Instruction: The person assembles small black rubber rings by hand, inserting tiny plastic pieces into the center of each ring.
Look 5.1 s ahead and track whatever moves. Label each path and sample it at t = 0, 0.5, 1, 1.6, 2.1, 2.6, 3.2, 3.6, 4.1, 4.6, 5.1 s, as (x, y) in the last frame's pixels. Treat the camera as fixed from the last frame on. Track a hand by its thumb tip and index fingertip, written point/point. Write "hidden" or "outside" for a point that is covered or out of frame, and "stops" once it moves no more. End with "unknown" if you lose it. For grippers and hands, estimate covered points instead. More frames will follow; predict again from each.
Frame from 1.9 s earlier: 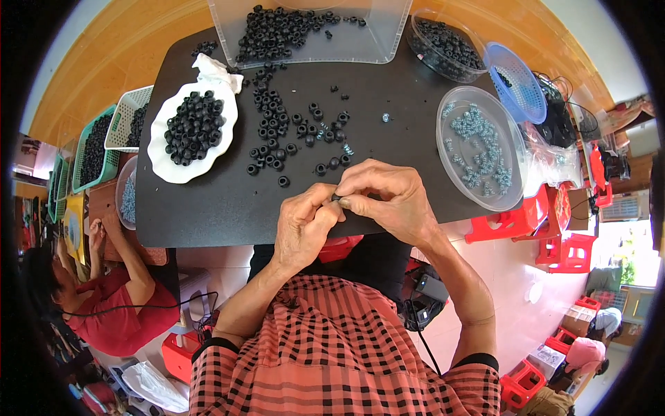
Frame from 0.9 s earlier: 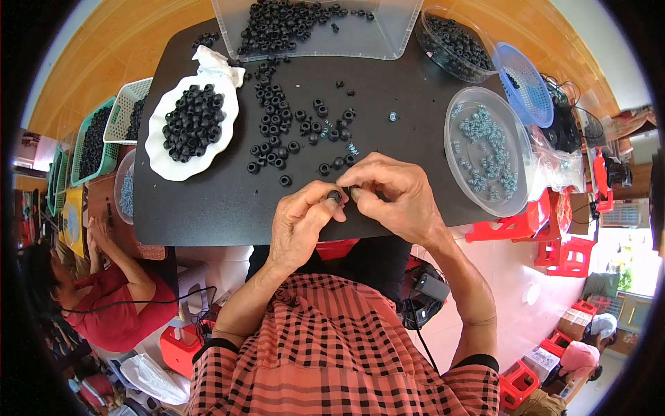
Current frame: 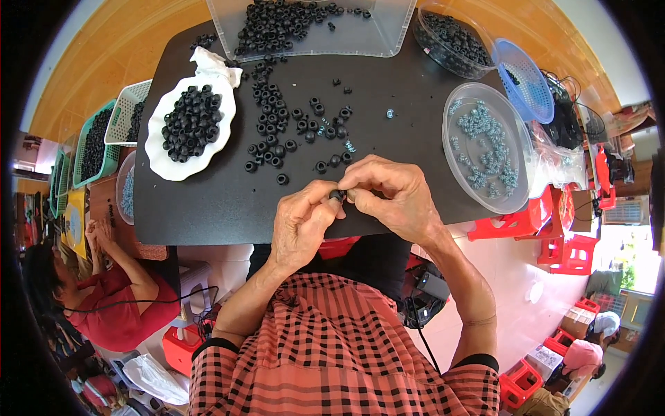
black rubber ring: (336, 196) (336, 194) (338, 195) (335, 191) (338, 183) (333, 181) (337, 179) (337, 179) (343, 184) (466, 110) hidden
left hand: (332, 203)/(343, 192) (334, 198)/(347, 190) (338, 200)/(345, 193) (333, 193)/(347, 187) (326, 184)/(346, 177) (321, 180)/(340, 171) (328, 182)/(348, 172) (326, 178)/(345, 177) (302, 178)/(327, 177) (333, 193)/(344, 191) (342, 199)/(351, 195)
right hand: (356, 194)/(344, 187) (354, 194)/(344, 186) (351, 199)/(345, 190) (349, 192)/(338, 178) (343, 195)/(335, 169) (332, 186)/(326, 168) (337, 189)/(334, 162) (339, 188)/(336, 165) (337, 191)/(346, 179) (454, 114)/(462, 114) (428, 64)/(428, 56)

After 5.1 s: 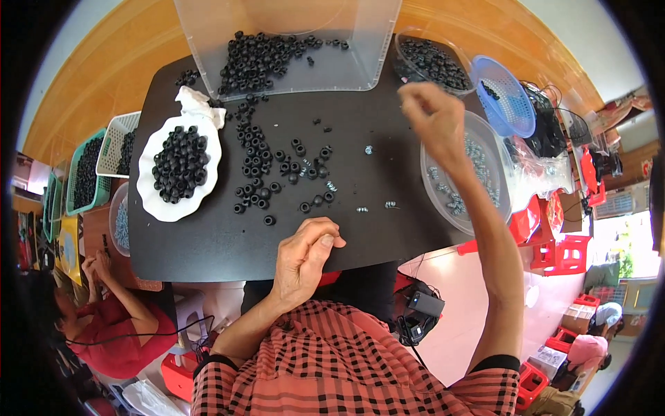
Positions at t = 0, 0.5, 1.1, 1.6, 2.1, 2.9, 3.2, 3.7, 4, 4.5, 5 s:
black rubber ring: hidden hidden hidden hidden (322, 207) (336, 217) (340, 222) (340, 228) (346, 232) (323, 220) (312, 220)
left hand: (329, 237)/(337, 232) (336, 240)/(341, 237) (336, 237)/(341, 235) (323, 224)/(331, 216) (321, 217)/(321, 194) (322, 219)/(342, 217) (327, 223)/(350, 219) (333, 226)/(348, 217) (336, 234)/(352, 231) (314, 226)/(329, 216) (302, 224)/(320, 217)
right hand: (408, 97)/(408, 88) (328, 118)/(322, 108) (310, 145)/(307, 135) (320, 154)/(315, 143) (332, 200)/(324, 188) (338, 226)/(334, 206) (341, 232)/(338, 210) (346, 229)/(343, 217) (351, 219)/(347, 209) (352, 171)/(347, 162) (363, 184)/(360, 173)

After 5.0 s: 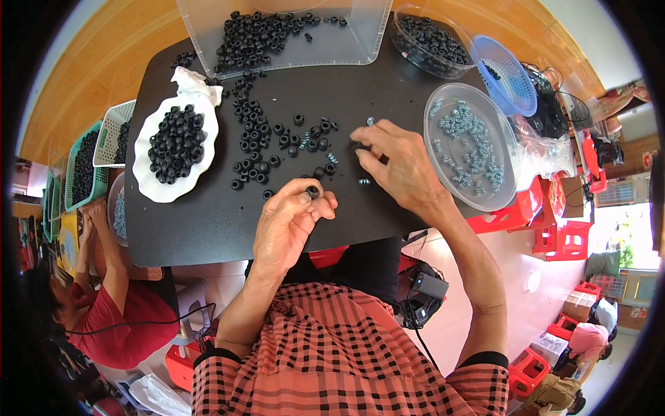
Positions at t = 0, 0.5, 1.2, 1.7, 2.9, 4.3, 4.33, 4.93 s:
black rubber ring: (313, 192) (314, 195) (317, 194) (319, 193) (322, 184) (331, 191) stops
left hand: (302, 197)/(321, 189) (303, 200)/(321, 192) (308, 200)/(325, 188) (310, 199)/(327, 188) (316, 188)/(329, 177) (327, 196)/(337, 186) stops
right hand: (365, 156)/(361, 145) (347, 160)/(342, 148) (331, 140)/(328, 129) (333, 124)/(325, 116) (337, 187)/(334, 179) (343, 195)/(341, 190) stops

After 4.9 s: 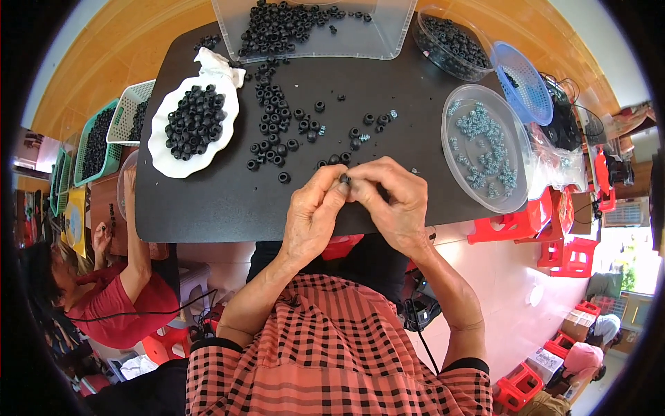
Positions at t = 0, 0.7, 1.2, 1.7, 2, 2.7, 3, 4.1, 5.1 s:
black rubber ring: (344, 180) (344, 183) (349, 190) (352, 192) (352, 191) (354, 192) (342, 183) (345, 181) (349, 180)
tiny black plastic plug: (341, 98) (341, 98) (341, 98) (341, 98) (341, 98) (347, 103) (351, 137) hidden (352, 171)
left hand: (344, 183)/(349, 174) (341, 187)/(347, 179) (345, 198)/(353, 186) (349, 199)/(355, 187) (349, 198)/(354, 187) (350, 198)/(357, 188) (343, 190)/(350, 180) (343, 186)/(351, 175) (346, 186)/(354, 178)
right hand: (357, 182)/(355, 173) (361, 178)/(359, 170) (344, 129)/(341, 123) (367, 107)/(365, 104) (367, 112)/(363, 107) (350, 106)/(343, 98) (361, 140)/(354, 135) (359, 184)/(352, 172) (360, 181)/(357, 168)

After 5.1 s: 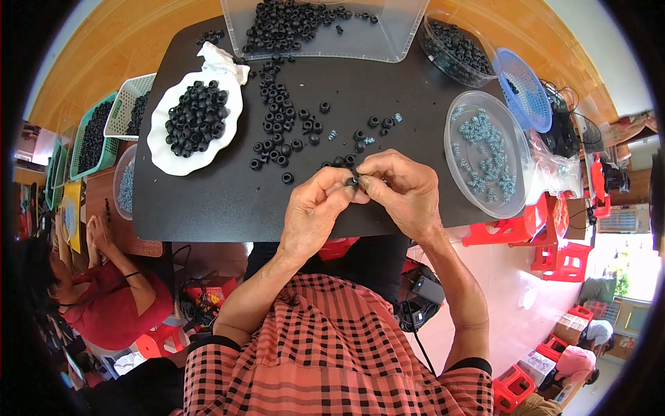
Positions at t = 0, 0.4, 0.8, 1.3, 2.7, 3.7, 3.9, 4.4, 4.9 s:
black rubber ring: (352, 182) (351, 184) (351, 185) (351, 184) (349, 181) (354, 177) (354, 178) (349, 195) (470, 56)
left hand: (349, 188)/(357, 180) (348, 189)/(357, 182) (348, 188)/(357, 180) (350, 188)/(356, 183) (344, 184)/(357, 178) (336, 173)/(355, 177) (339, 175)/(346, 191) (331, 184)/(334, 201) (333, 188)/(338, 196)
right hand: (363, 183)/(361, 170) (363, 186)/(358, 177) (367, 177)/(362, 172) (358, 189)/(356, 179) (349, 190)/(349, 166) (352, 185)/(355, 164) (353, 184)/(355, 165) (345, 200)/(352, 181) (465, 61)/(466, 57)

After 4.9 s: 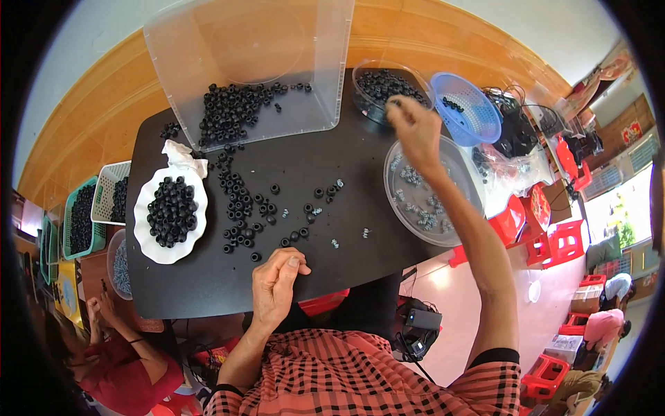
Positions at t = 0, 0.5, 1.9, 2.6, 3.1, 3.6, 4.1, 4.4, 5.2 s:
small blue coil spring: (335, 243) (335, 243) (320, 225) (309, 238) (310, 242) (309, 237) (313, 240) stops
left hand: (294, 259)/(301, 263) (294, 262)/(304, 264) (302, 242)/(306, 235) (307, 241)/(313, 236) (300, 236)/(313, 239) (307, 243)/(309, 237) (308, 240)/(311, 245) (312, 243)/(310, 235) (309, 238)/(313, 248)
right hand: (389, 110)/(391, 105) (389, 89)/(386, 88) (327, 231)/(319, 222) (320, 240)/(312, 231) (320, 242)/(316, 238) (318, 236)/(315, 234) (319, 242)/(316, 236) stops

